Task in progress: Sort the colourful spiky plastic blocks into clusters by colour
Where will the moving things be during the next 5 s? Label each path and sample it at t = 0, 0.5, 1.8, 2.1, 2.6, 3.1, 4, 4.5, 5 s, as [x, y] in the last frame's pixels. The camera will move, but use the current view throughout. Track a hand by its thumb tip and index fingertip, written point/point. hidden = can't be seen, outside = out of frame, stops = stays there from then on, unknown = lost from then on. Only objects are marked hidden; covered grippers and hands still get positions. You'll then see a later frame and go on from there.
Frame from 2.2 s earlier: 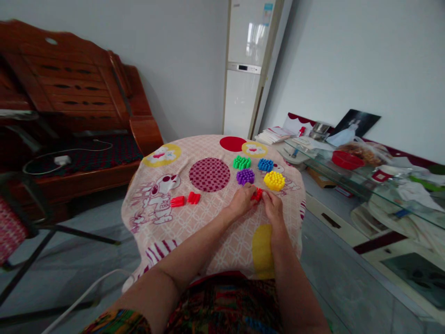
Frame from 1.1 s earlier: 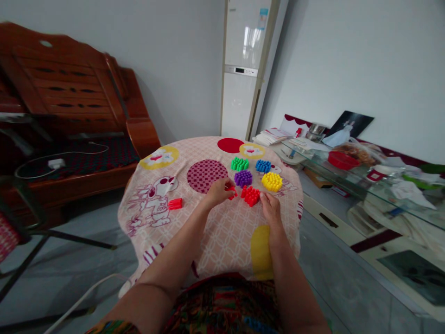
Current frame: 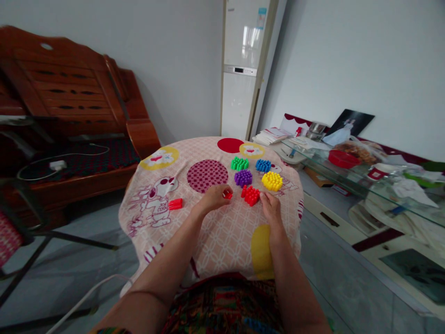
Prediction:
red spiky block: [227, 195] [243, 195] [244, 197] hidden hidden hidden hidden hidden hidden
red spiky block: [176, 204] [176, 204] [224, 193] [237, 195] [238, 193] [240, 193] hidden hidden hidden
cluster of red blocks: [250, 196] [250, 196] [250, 196] [250, 196] [250, 196] [250, 196] [237, 186] [205, 161] [211, 168]
cluster of yellow blocks: [272, 182] [272, 182] [272, 182] [272, 182] [272, 182] [272, 182] [258, 179] [209, 183] [210, 191]
cluster of purple blocks: [243, 178] [243, 178] [243, 178] [243, 178] [243, 178] [243, 178] [242, 176] [218, 161] [220, 167]
left hand: [228, 201]/[232, 196] [246, 201]/[243, 196] [219, 196]/[227, 194] [231, 195]/[239, 197] [236, 195]/[238, 189] [235, 197]/[238, 189] [235, 194]/[240, 185] [201, 160]/[202, 157] [209, 166]/[208, 161]
right hand: [262, 194]/[261, 201] [262, 194]/[259, 200] [262, 194]/[261, 202] [263, 194]/[262, 203] [262, 194]/[262, 202] [262, 194]/[262, 202] [257, 173]/[261, 172] [211, 166]/[208, 157] [256, 157]/[258, 156]

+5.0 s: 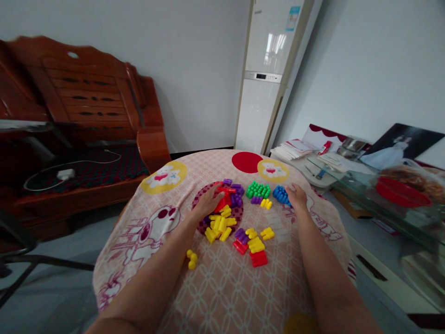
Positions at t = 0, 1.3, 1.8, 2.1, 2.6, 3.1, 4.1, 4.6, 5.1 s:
cluster of green blocks: [258, 191] [227, 188] hidden hidden hidden hidden hidden hidden hidden
cluster of blue blocks: [282, 195] [243, 204] hidden hidden hidden hidden hidden hidden hidden
pile of mixed-colour blocks: hidden [228, 208] [228, 217] [225, 218] [218, 208] [223, 207] [221, 202] [220, 204] [217, 204]
left hand: [222, 193]/[222, 185] [202, 208]/[207, 195] [224, 193]/[229, 184] [204, 256]/[205, 212] [206, 205]/[212, 189] [224, 210]/[227, 195] [239, 180]/[239, 173] [219, 189]/[224, 189] [209, 182]/[210, 179]
right hand: [280, 183]/[283, 180] [234, 193]/[231, 185] [255, 201]/[250, 192] [257, 221]/[258, 206] [218, 209]/[215, 204] [256, 184]/[250, 182] [255, 191]/[251, 196] [256, 191]/[251, 193] [240, 192]/[238, 189]

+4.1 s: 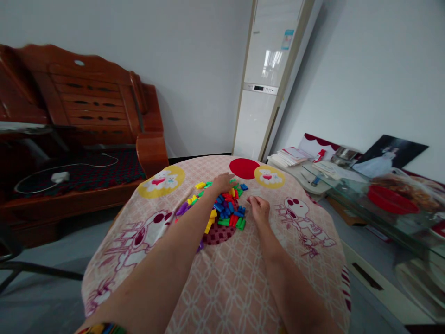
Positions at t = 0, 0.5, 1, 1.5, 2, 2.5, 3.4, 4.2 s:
green spiky block: hidden [238, 194] [237, 194] [256, 188] [254, 192] stops
green spiky block: hidden hidden hidden [210, 185] [208, 185] [208, 187] [243, 188] [253, 192]
left hand: [236, 185]/[236, 179] [216, 195]/[221, 194] [207, 188]/[208, 184] [208, 189]/[209, 191] [208, 186]/[212, 183] [210, 189]/[210, 186] [234, 190]/[242, 184] [224, 187]/[228, 184]
right hand: [252, 197]/[247, 201] [253, 197]/[248, 199] [237, 197]/[235, 194] [258, 192]/[257, 196] [259, 190]/[260, 188] [262, 191]/[261, 189] [246, 191]/[243, 190] [255, 192]/[256, 190]

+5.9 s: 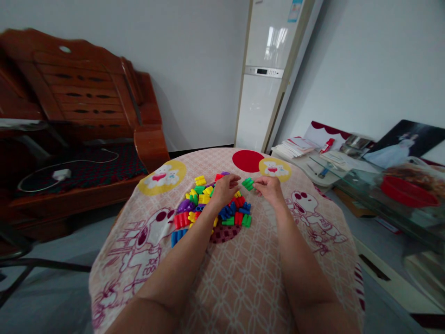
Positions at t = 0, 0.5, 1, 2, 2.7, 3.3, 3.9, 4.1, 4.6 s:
green spiky block: [248, 184] [256, 188] [258, 187] [260, 186] [260, 186] hidden hidden hidden hidden
green spiky block: hidden hidden [209, 185] [269, 178] [263, 187] hidden hidden hidden hidden
green spiky block: hidden hidden hidden [197, 190] [197, 190] [195, 187] [201, 188] [200, 190] [229, 186]
left hand: [238, 188]/[241, 181] [220, 178]/[223, 175] [212, 187]/[215, 187] [228, 182]/[229, 180] [228, 189]/[232, 187] [196, 190]/[200, 188] [201, 193]/[205, 188] [200, 194]/[201, 191] [230, 182]/[229, 179]
right hand: [254, 185]/[253, 186] [260, 189]/[258, 191] [248, 190]/[247, 192] [272, 178]/[271, 180] [268, 184]/[265, 187] [249, 185]/[247, 189] [250, 185]/[248, 190] [249, 185]/[248, 189] [237, 188]/[235, 190]

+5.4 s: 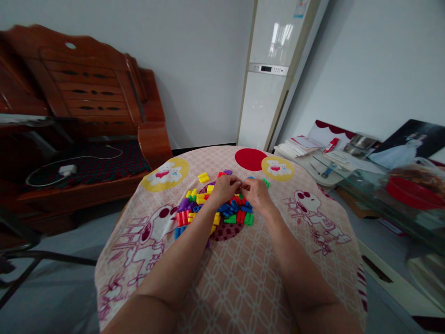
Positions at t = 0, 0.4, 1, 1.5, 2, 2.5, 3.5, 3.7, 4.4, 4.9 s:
green spiky block: [241, 188] [268, 182] [266, 189] hidden hidden hidden hidden hidden hidden hidden
green spiky block: hidden hidden hidden [217, 182] [240, 179] [266, 184] hidden hidden hidden hidden
left hand: [238, 185]/[242, 188] [235, 180]/[238, 180] [223, 184]/[230, 180] [215, 188]/[220, 185] [237, 182]/[234, 178] [232, 178]/[231, 177] [238, 196]/[245, 195] [224, 191]/[228, 191] [230, 190]/[237, 187] [235, 189]/[241, 187]
right hand: [241, 188]/[240, 192] [267, 183]/[264, 184] [267, 183]/[267, 185] [260, 181]/[261, 187] [239, 183]/[239, 186] [270, 184]/[267, 180] [251, 186]/[247, 187] [245, 188]/[238, 186] [241, 201]/[235, 196] [237, 191]/[237, 186]

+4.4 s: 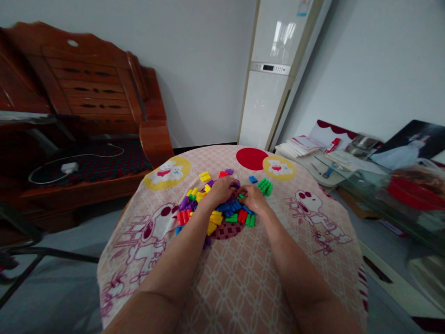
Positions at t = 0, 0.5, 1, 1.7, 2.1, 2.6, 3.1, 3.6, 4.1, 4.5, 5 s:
green spiky block: [241, 196] [241, 188] [250, 173] [260, 184] hidden hidden hidden hidden hidden hidden hidden
green spiky block: [250, 221] [250, 221] [250, 221] [250, 221] [251, 208] [251, 193] [253, 180] [258, 184] hidden hidden hidden
green spiky block: [232, 218] [232, 218] [232, 218] [232, 218] [232, 218] [232, 218] [232, 218] [232, 218] [232, 218] [226, 218] [264, 184]
left hand: [232, 189]/[238, 186] [236, 189]/[243, 186] [247, 173]/[251, 171] [254, 185]/[257, 184] [252, 220]/[256, 213] [244, 196]/[249, 187] [249, 181]/[251, 178] [253, 182]/[255, 181] [208, 168]/[210, 166] [192, 173]/[191, 172] [191, 202]/[195, 197]
right hand: [242, 200]/[236, 195] [239, 190]/[238, 185] [286, 180]/[282, 181] [285, 180]/[281, 181] [286, 176]/[282, 176] [263, 182]/[262, 184] [278, 174]/[275, 176] [278, 174]/[275, 176] [242, 206]/[243, 211] [228, 220]/[225, 215] [264, 189]/[266, 185]

